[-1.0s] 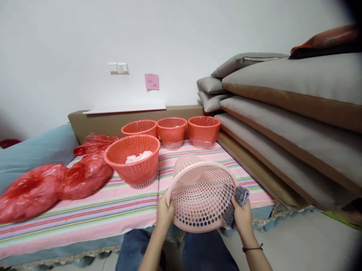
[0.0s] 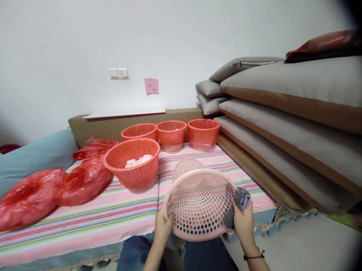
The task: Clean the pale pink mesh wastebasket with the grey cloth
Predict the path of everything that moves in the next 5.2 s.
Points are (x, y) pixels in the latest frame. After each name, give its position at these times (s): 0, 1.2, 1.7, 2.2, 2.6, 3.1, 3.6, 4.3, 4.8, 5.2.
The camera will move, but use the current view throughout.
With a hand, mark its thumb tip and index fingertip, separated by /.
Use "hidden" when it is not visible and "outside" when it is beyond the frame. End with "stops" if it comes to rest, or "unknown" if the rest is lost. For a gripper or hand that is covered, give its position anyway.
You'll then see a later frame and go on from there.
grey cloth: (239, 205) (234, 204) (213, 174) (206, 173) (201, 172) (214, 174) (231, 218) (193, 172) (199, 176) (211, 172)
left hand: (173, 210)/(173, 195) (171, 206)/(170, 192) (172, 201)/(177, 183) (175, 209)/(177, 196) (172, 195)/(185, 182) (173, 197)/(182, 178) (168, 201)/(173, 183) (184, 183)/(182, 163) (183, 191)/(189, 170) (174, 196)/(181, 178)
right hand: (233, 195)/(238, 191) (228, 198)/(232, 191) (216, 181)/(207, 166) unknown

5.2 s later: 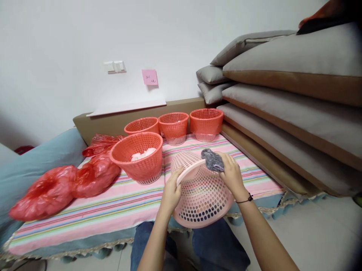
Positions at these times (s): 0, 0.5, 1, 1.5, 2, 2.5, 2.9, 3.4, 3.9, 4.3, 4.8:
pale pink mesh wastebasket: (200, 190) (187, 195) (204, 195) (197, 195) (181, 199) (195, 187) (195, 187) (199, 185) (192, 187) (187, 192) (202, 193)
grey cloth: (214, 161) (224, 200) (212, 164) (213, 168) (219, 200) (223, 169) (196, 156) (213, 158) (218, 170) (221, 198) (221, 164)
left hand: (179, 186)/(185, 168) (159, 200)/(158, 190) (179, 187)/(176, 174) (173, 184)/(177, 174) (151, 204)/(151, 199) (168, 192)/(164, 182) (181, 165)/(185, 154) (186, 163)/(191, 156) (174, 170)/(178, 164) (162, 183)/(165, 178) (174, 194)/(172, 188)
right hand: (221, 167)/(214, 154) (220, 195)/(226, 191) (219, 167)/(206, 157) (223, 178)/(214, 162) (217, 207)/(223, 194) (226, 178)/(224, 163) (199, 157)/(189, 151) (220, 166)/(216, 152) (221, 178)/(224, 164) (217, 196)/(224, 188) (229, 174)/(222, 158)

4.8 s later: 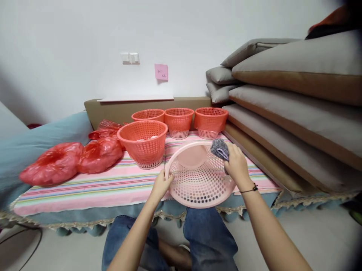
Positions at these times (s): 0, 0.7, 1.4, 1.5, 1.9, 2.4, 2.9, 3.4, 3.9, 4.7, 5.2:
grey cloth: (221, 151) (212, 151) (227, 167) (224, 152) (202, 141) (214, 143) (220, 147) (224, 185) (224, 149) (202, 145) (211, 148)
left hand: (173, 173)/(171, 169) (183, 155)/(189, 152) (169, 165)/(170, 162) (174, 167)/(174, 162) (189, 146)/(195, 141) (187, 149)/(194, 146) (185, 150)/(192, 147) (174, 154)/(179, 152) (175, 164)/(171, 154) (183, 152)/(190, 148) (186, 152)/(194, 147)
right hand: (227, 159)/(222, 145) (221, 159)/(214, 144) (225, 171)/(229, 161) (227, 161)/(226, 146) (204, 142)/(196, 136) (220, 151)/(215, 137) (224, 156)/(224, 141) (220, 179)/(230, 180) (228, 157)/(226, 143) (205, 147)/(199, 138) (217, 154)/(213, 140)

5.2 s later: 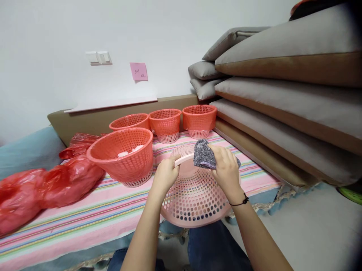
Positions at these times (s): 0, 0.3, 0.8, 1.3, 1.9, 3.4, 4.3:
pale pink mesh wastebasket: (195, 188) (191, 187) (187, 188) (199, 191) (198, 190) (193, 185) (206, 197)
grey cloth: (207, 156) (224, 166) (227, 195) (210, 155) (213, 156) (229, 180) (197, 159)
left hand: (177, 165)/(186, 157) (170, 168)/(177, 168) (160, 174)/(166, 169) (171, 169)/(175, 160) (170, 169)/(173, 168) (162, 184)/(164, 181) (179, 170)/(184, 157)
right hand: (214, 162)/(208, 146) (227, 176)/(228, 158) (223, 192)/(231, 182) (212, 162)/(208, 143) (208, 158)/(203, 144) (224, 173)/(229, 167) (201, 159)/(192, 154)

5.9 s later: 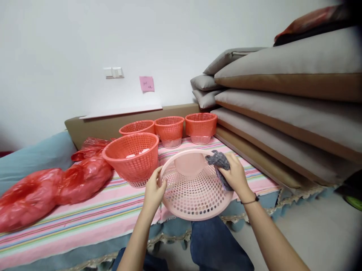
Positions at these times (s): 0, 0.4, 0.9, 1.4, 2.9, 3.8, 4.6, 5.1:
pale pink mesh wastebasket: (196, 184) (198, 182) (200, 183) (193, 183) (196, 182) (197, 184) (187, 189) (205, 187)
grey cloth: (221, 166) (196, 150) (206, 155) (226, 189) (199, 153) (225, 169) (219, 200) (210, 154)
left hand: (166, 178)/(165, 168) (182, 156)/(187, 153) (184, 161)/(189, 158) (173, 164)/(176, 166) (178, 161)/(184, 155) (177, 165)/(185, 158) (159, 179)/(162, 173) (174, 178)/(175, 170)
right hand: (217, 163)/(217, 158) (197, 150)/(193, 147) (207, 157)/(204, 149) (221, 181)/(228, 177) (199, 155)/(195, 148) (221, 167)/(225, 160) (215, 192)/(221, 188) (211, 156)/(206, 149)

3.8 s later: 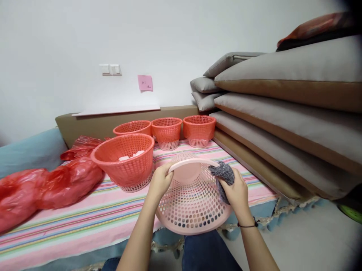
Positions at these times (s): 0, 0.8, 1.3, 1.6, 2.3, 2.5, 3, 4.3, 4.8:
pale pink mesh wastebasket: (192, 194) (181, 198) (201, 198) (193, 202) (188, 196) (188, 197) (180, 198) (182, 198) (191, 195)
grey cloth: (223, 178) (215, 211) (208, 161) (191, 164) (223, 191) (224, 213) (216, 200) (217, 210) (209, 168)
left hand: (172, 172)/(181, 164) (152, 186)/(156, 179) (168, 186)/(170, 177) (175, 169)/(181, 163) (171, 170)/(171, 175) (169, 172)/(171, 175) (154, 183)/(156, 182) (161, 177)/(167, 171) (159, 187)/(158, 186)
right hand: (219, 175)/(224, 168) (212, 203)/(218, 197) (209, 164)/(204, 155) (193, 166)/(187, 159) (217, 187)/(223, 178) (220, 203)/(228, 199) (213, 193)/(218, 186) (212, 202)/(219, 197) (211, 170)/(206, 160)

